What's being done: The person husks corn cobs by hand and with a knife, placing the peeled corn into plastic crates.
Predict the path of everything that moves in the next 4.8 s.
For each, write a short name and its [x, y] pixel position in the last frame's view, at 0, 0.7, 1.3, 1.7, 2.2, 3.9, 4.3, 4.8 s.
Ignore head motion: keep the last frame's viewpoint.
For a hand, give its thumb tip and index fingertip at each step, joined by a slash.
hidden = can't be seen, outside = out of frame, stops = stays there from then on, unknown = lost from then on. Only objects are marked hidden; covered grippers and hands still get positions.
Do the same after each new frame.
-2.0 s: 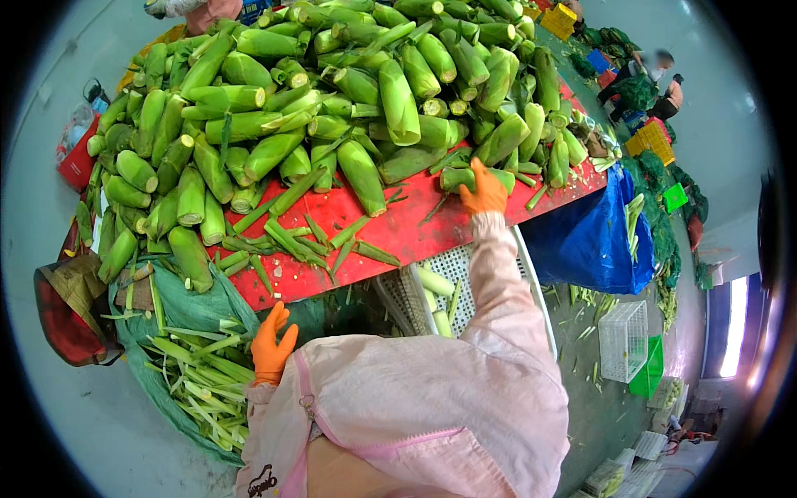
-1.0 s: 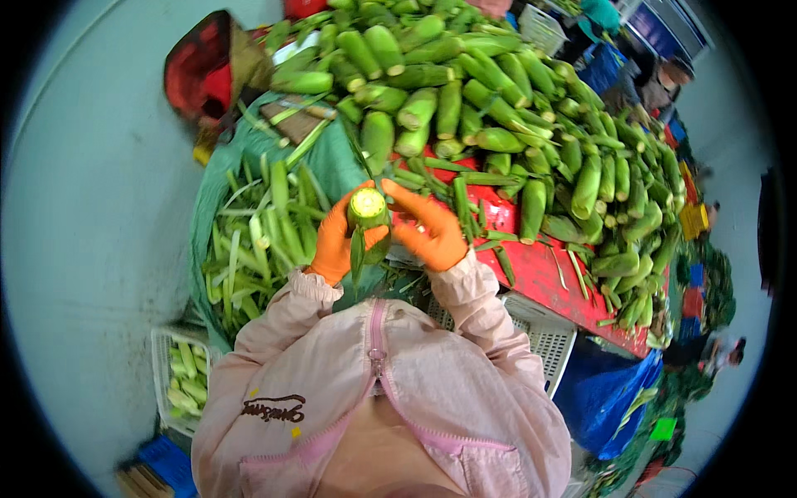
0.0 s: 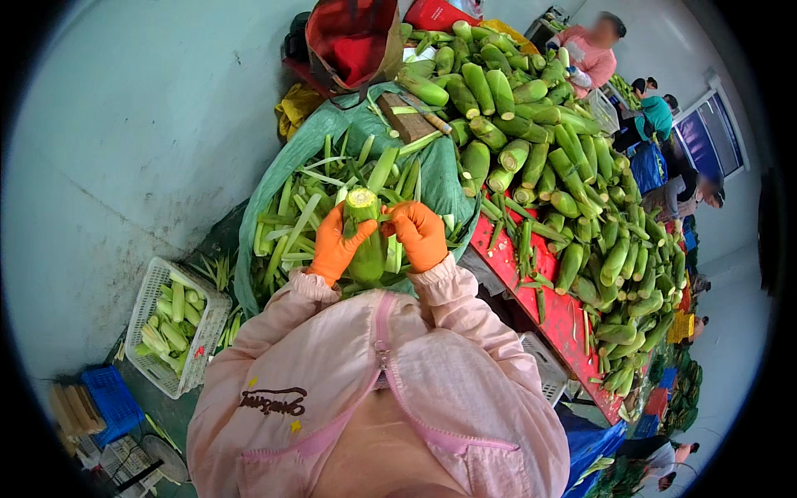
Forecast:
ear of corn: [364, 237] [335, 242] [313, 238] [290, 251] [330, 244] [340, 231] [354, 221] [306, 200]
left hand: [374, 224]/[364, 202] [335, 214]/[322, 197] [320, 228]/[294, 209] [292, 234]/[285, 220] [339, 232]/[326, 205] [338, 198]/[337, 201] [357, 203]/[334, 181] [261, 171]/[277, 171]
right hand: [396, 215]/[390, 223] [336, 195]/[353, 204] [313, 204]/[325, 216] [300, 220]/[310, 229] [343, 217]/[352, 232] [353, 212]/[357, 207] [370, 210]/[371, 213] [426, 209]/[423, 208]

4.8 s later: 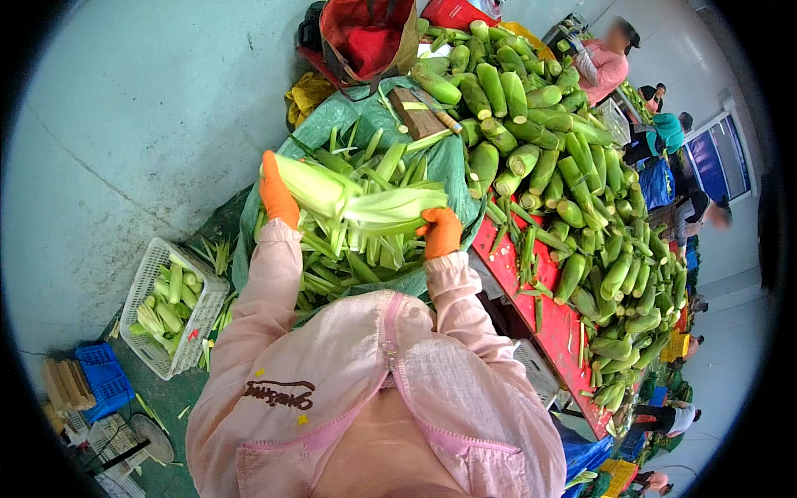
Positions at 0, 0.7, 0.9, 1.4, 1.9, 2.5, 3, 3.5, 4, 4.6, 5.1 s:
ear of corn: [314, 188] [351, 219] [360, 215] [329, 185] [348, 200] [345, 204] [326, 180] [321, 185] [325, 177] [533, 366] hidden
right hand: [434, 207]/[431, 206] [366, 205]/[371, 199] [381, 195]/[385, 197] [443, 200]/[440, 193] [357, 204]/[369, 184] [402, 207]/[384, 194] [354, 217]/[369, 177] [342, 234]/[347, 213] [367, 200]/[386, 147] [522, 358]/[536, 364] [557, 307]/[570, 312]

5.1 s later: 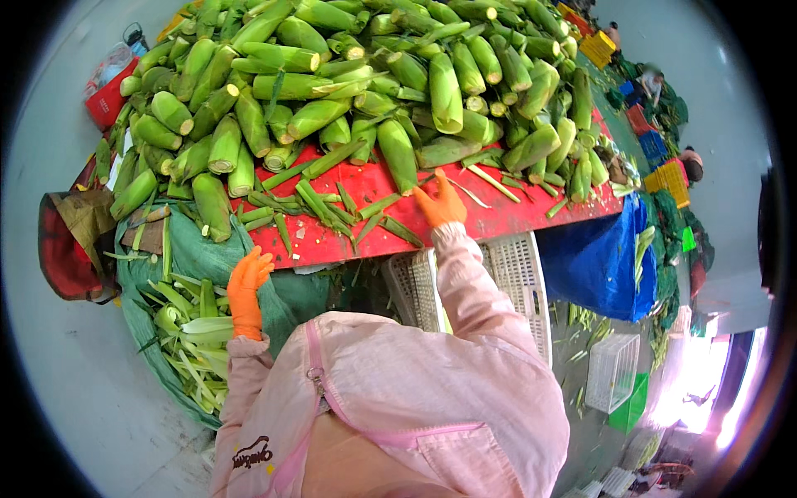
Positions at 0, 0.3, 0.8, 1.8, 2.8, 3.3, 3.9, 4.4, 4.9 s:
ear of corn: [397, 156] [400, 151] [282, 270] [224, 341] [165, 401] [183, 417] [160, 391] [178, 398] [177, 383]
left hand: [253, 261]/[259, 249] [263, 262]/[264, 247] [294, 272]/[276, 231] [256, 333]/[217, 302] [136, 398]/[141, 367] [168, 400]/[166, 365] [136, 387]/[140, 351] [149, 388]/[157, 352] [165, 371]/[158, 348]
right hand: [418, 191]/[441, 173] [399, 182]/[414, 171] [285, 289]/[289, 232] [248, 325]/[251, 328] [159, 363]/[174, 362] [170, 377]/[183, 378] [186, 300]/[190, 312] [175, 376]/[180, 354] [180, 353]/[187, 357]

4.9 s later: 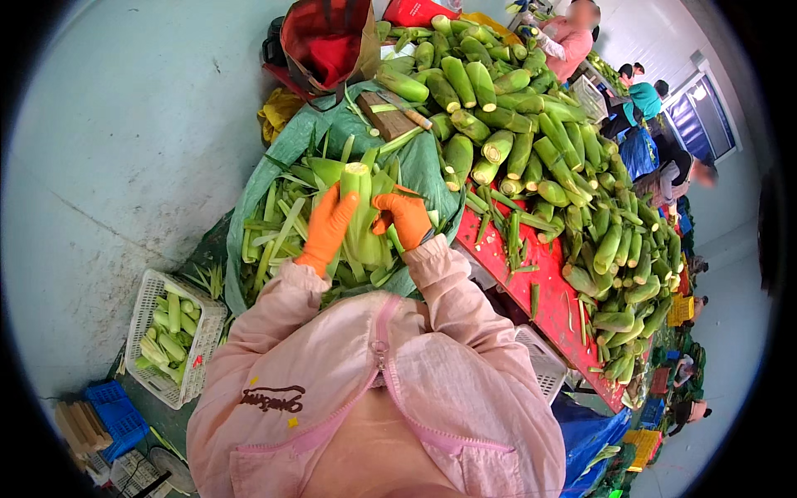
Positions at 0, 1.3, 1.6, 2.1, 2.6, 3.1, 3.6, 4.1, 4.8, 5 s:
ear of corn: [359, 214] [359, 224] [359, 226] [390, 213] [534, 351] hidden hidden hidden hidden hidden
ear of corn: [606, 248] [606, 248] [606, 248] [606, 248] [606, 248] [606, 248] [594, 241] [496, 215] [372, 239] [362, 243]
left hand: [356, 196]/[353, 178] [359, 212]/[369, 176] [333, 185]/[377, 179] [392, 221]/[387, 186] [477, 270]/[486, 250] [478, 258]/[484, 240] [477, 244]/[479, 228] [497, 227]/[486, 182] [385, 229]/[363, 194] [365, 221]/[360, 200]
right hand: [378, 203]/[374, 212] [383, 206]/[386, 208] [441, 187]/[433, 197] [394, 216]/[401, 199] [539, 345]/[549, 347] [603, 273]/[605, 276] [587, 242]/[588, 243] [495, 227]/[497, 216] [399, 212]/[393, 224] [388, 217]/[385, 224]

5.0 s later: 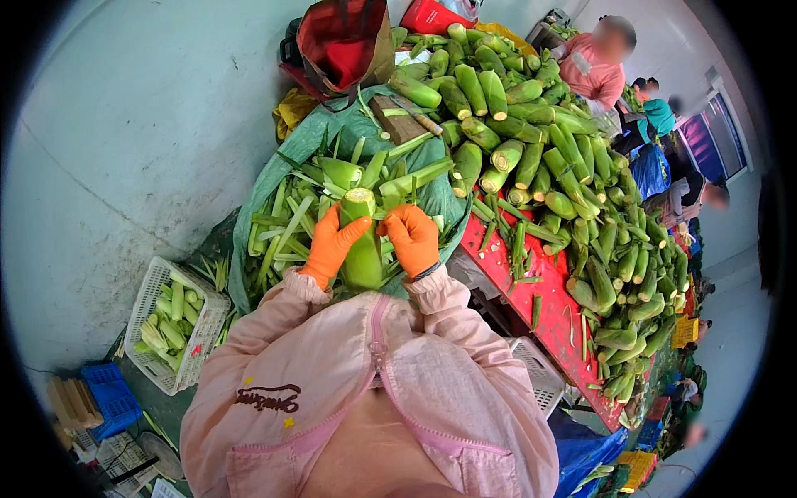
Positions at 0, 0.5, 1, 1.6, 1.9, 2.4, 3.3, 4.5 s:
ear of corn: [361, 239] [337, 225] [321, 223] [337, 227] [339, 224] [312, 202] [334, 209] [331, 213]
left hand: [367, 219]/[364, 200] [307, 179]/[334, 180] [307, 184]/[326, 174] [329, 193]/[335, 182] [330, 178]/[339, 173] [281, 163]/[303, 161] [337, 180]/[336, 164] [314, 181]/[331, 166]
right hand: [390, 217]/[387, 223] [366, 238]/[366, 248] [333, 197]/[350, 203] [363, 199]/[362, 205] [357, 209]/[352, 212] [361, 187]/[380, 172] [358, 201]/[355, 198] [374, 186]/[368, 185]

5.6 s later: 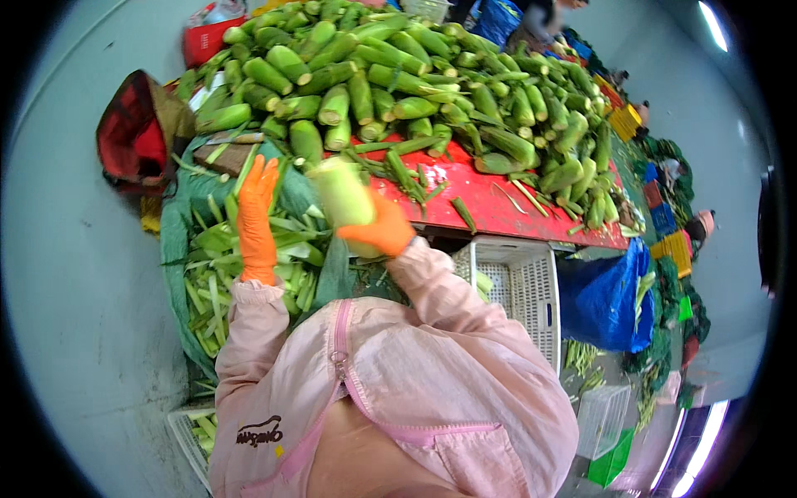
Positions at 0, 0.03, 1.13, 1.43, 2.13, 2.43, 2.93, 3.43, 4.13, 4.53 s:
ear of corn: [347, 203] [379, 199] hidden hidden hidden hidden hidden hidden hidden hidden
ear of corn: [415, 108] [415, 108] [414, 112] [385, 122] [275, 224] [254, 252] [229, 295] [194, 300] [225, 302] [228, 289]
left hand: [244, 191]/[264, 163] [249, 185]/[269, 159] [292, 222]/[296, 217] [339, 177]/[315, 150] [300, 233]/[255, 197] [277, 259]/[229, 227] [190, 280]/[218, 248] [157, 306]/[174, 285] [201, 283]/[208, 261] [207, 268]/[216, 257]
right hand: [344, 234]/[347, 195] [369, 225]/[373, 192] [402, 124]/[397, 97] [383, 128]/[374, 94] [290, 212]/[299, 223] [272, 234]/[276, 246] [238, 284]/[248, 294] [264, 204]/[264, 227] [223, 271]/[236, 269] [225, 275]/[233, 279]

